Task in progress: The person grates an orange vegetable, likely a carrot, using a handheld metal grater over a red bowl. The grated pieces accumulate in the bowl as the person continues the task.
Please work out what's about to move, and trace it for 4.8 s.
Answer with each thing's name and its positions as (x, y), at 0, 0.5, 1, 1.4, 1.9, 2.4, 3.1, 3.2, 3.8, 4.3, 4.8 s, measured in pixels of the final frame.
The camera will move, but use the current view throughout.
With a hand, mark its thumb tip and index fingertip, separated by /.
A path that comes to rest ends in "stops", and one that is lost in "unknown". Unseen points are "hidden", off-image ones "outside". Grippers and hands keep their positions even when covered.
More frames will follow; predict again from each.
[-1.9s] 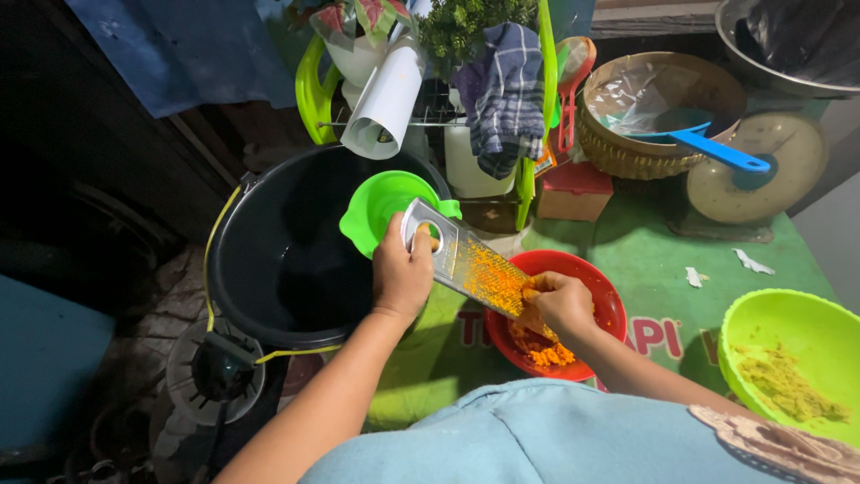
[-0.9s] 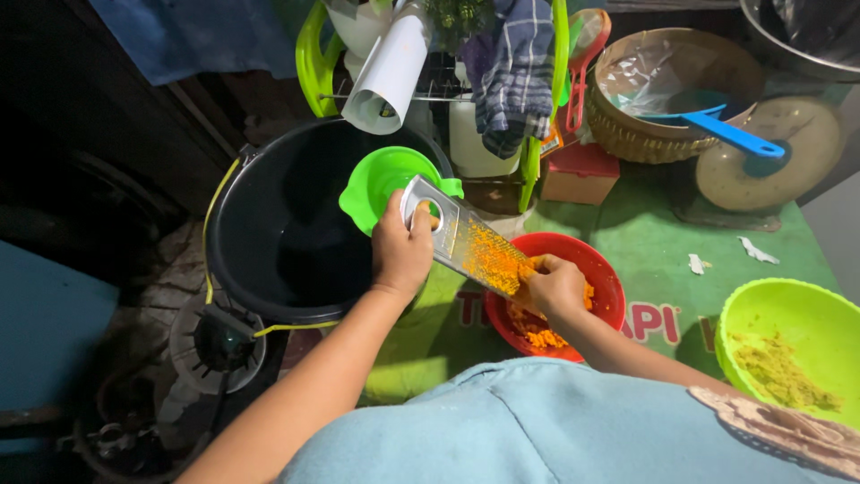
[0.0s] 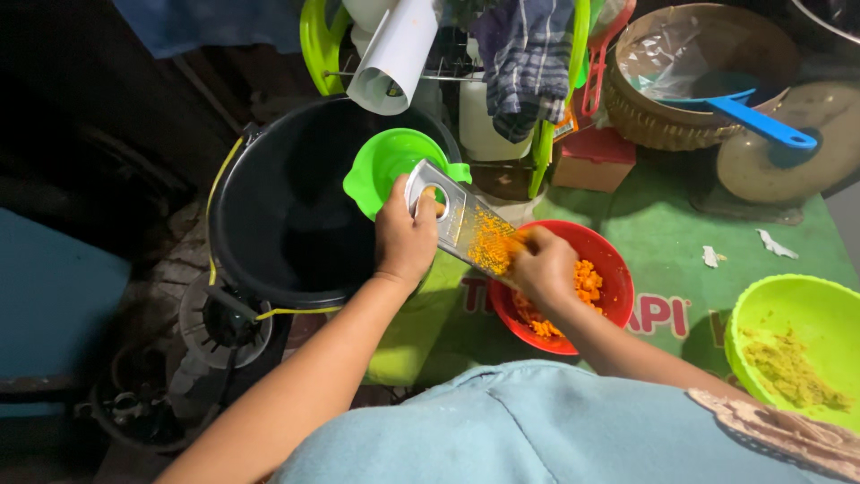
small orange vegetable piece: (517, 241) (528, 252) (514, 237) (499, 235) (505, 239) (496, 234) (512, 243) (533, 256) (541, 260) (518, 242) (514, 233)
right hand: (515, 249)/(515, 240) (531, 253)/(527, 245) (508, 247)/(511, 241) (501, 249)/(501, 240) (503, 255)/(505, 250) (492, 253)/(488, 244) (511, 252)/(507, 245) (526, 258)/(521, 250) (534, 271)/(541, 258) (516, 252)/(518, 241) (514, 245)/(512, 241)

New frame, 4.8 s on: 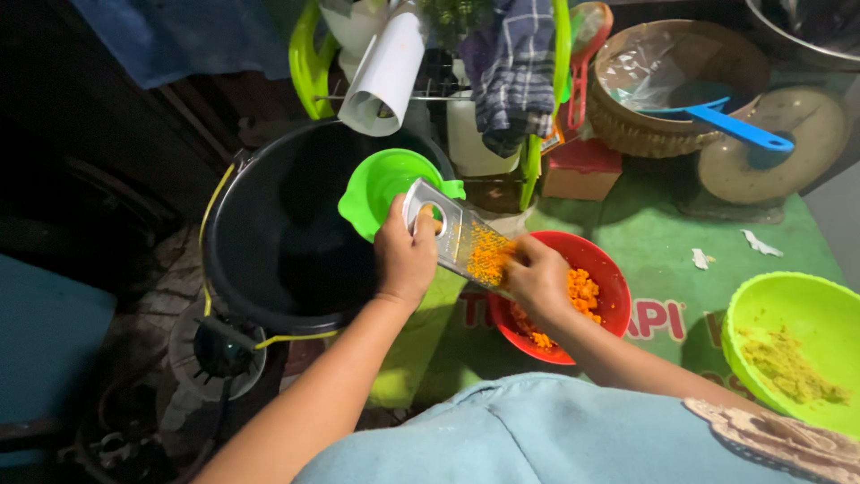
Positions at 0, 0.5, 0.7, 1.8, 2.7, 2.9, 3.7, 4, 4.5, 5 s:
small orange vegetable piece: (509, 251) (503, 248) (515, 255) (544, 271) (529, 271) (531, 268) (533, 274) (517, 270) (544, 283) (528, 272)
right hand: (509, 264)/(508, 260) (501, 259)/(500, 257) (509, 260)/(507, 260) (525, 279)/(536, 268) (529, 275)/(530, 266) (530, 273)/(528, 268) (532, 274)/(531, 270) (513, 270)/(512, 270) (533, 281)/(532, 279) (526, 275)/(526, 278)

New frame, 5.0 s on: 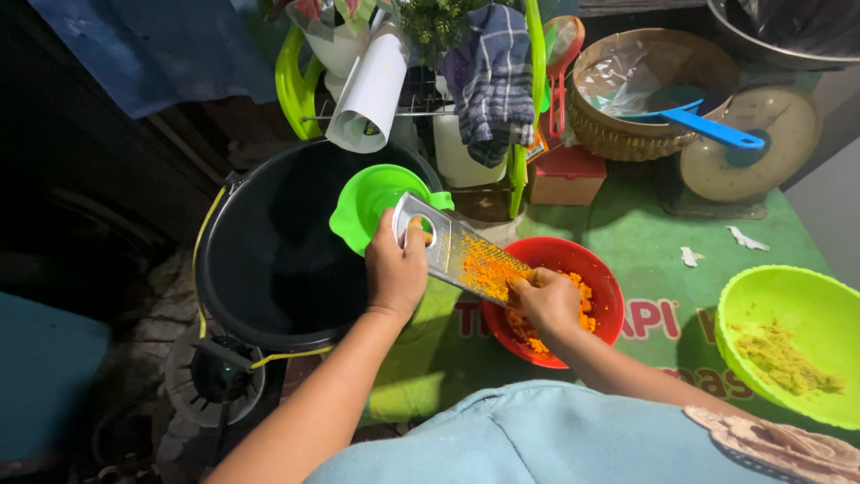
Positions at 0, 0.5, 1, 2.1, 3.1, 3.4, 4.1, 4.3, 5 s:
small orange vegetable piece: (521, 280) (521, 279) (526, 276) (567, 295) (541, 279) (494, 257) (489, 257) (526, 274) (484, 254)
right hand: (519, 283)/(520, 285) (522, 286)/(517, 281) (526, 285)/(522, 280) (570, 321)/(568, 317) (545, 281)/(533, 268) (504, 267)/(499, 253) (499, 269)/(500, 255) (519, 278)/(524, 271) (491, 262)/(492, 253)

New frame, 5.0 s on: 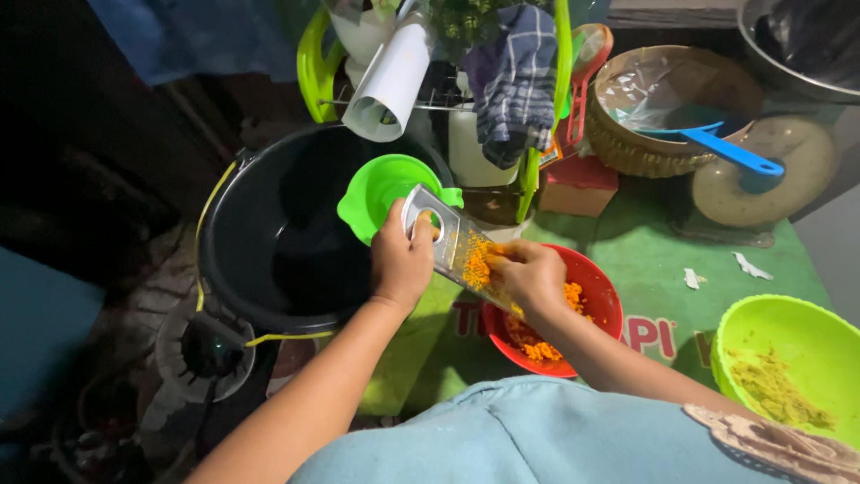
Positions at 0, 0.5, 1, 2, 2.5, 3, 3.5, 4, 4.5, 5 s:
small orange vegetable piece: (492, 253) (523, 272) (523, 278) (528, 281) (533, 282) (539, 285) (530, 275) (515, 263) (503, 255) (492, 252)
right hand: (498, 262)/(500, 253) (523, 273)/(519, 266) (517, 286)/(521, 287) (526, 283)/(524, 278) (526, 281)/(526, 277) (532, 283)/(534, 279) (525, 277)/(526, 274) (513, 266)/(514, 262) (505, 263)/(505, 258) (495, 263)/(495, 256)

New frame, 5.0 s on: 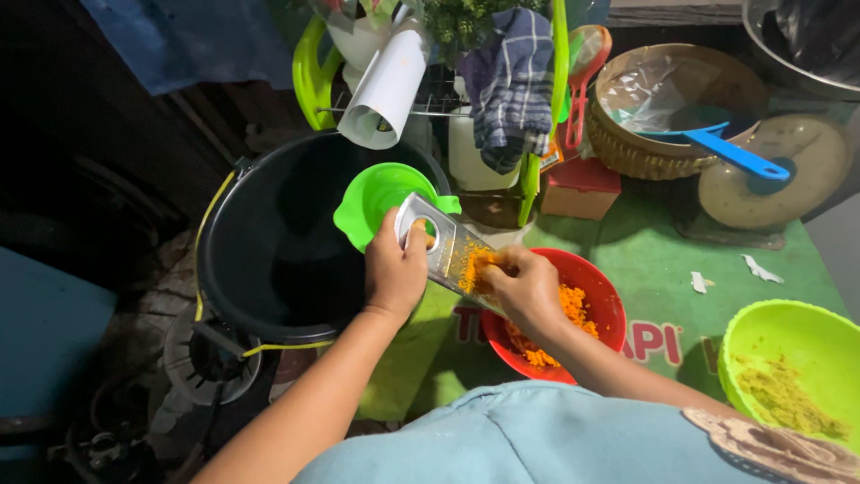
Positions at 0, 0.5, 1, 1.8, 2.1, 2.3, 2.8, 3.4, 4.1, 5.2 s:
small orange vegetable piece: (489, 261) (475, 256) (490, 261) (511, 271) (526, 278) (488, 258) (494, 261) (528, 281) (489, 263) (494, 265)
right hand: (492, 272)/(492, 265) (484, 268)/(485, 262) (495, 273)/(494, 268) (510, 277)/(508, 273) (520, 280)/(517, 276) (490, 267)/(490, 261) (500, 272)/(499, 265) (525, 287)/(528, 273) (499, 271)/(498, 262) (504, 275)/(505, 266)

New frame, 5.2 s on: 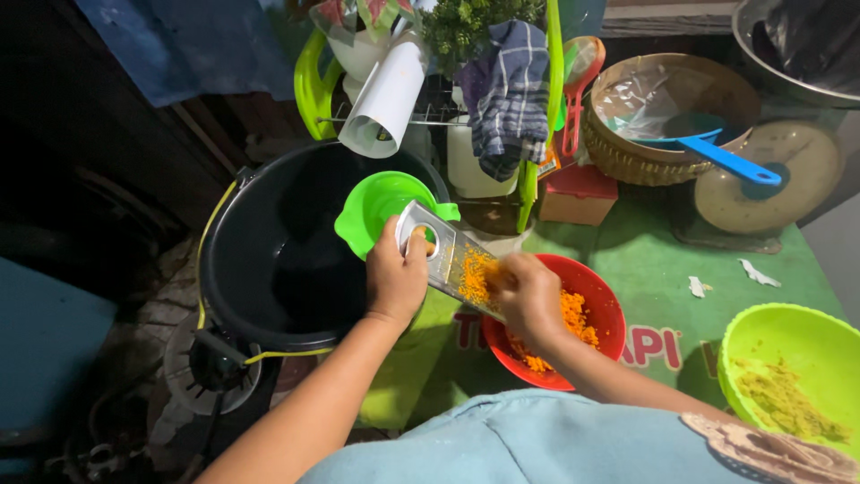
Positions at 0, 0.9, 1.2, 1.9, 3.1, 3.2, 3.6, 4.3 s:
flat metal hand grater: (473, 274) (471, 274) (473, 276) (476, 276) (465, 278) (465, 278) (458, 278) (455, 274)
small orange vegetable piece: (492, 272) (490, 272) (537, 307) (479, 259) (524, 285) (516, 284) (517, 300) (512, 285)
right hand: (502, 282)/(503, 273) (496, 282)/(499, 277) (526, 313)/(533, 306) (490, 265)/(488, 252) (527, 292)/(526, 279) (514, 288)/(515, 276) (504, 310)/(516, 304) (505, 289)/(516, 288)

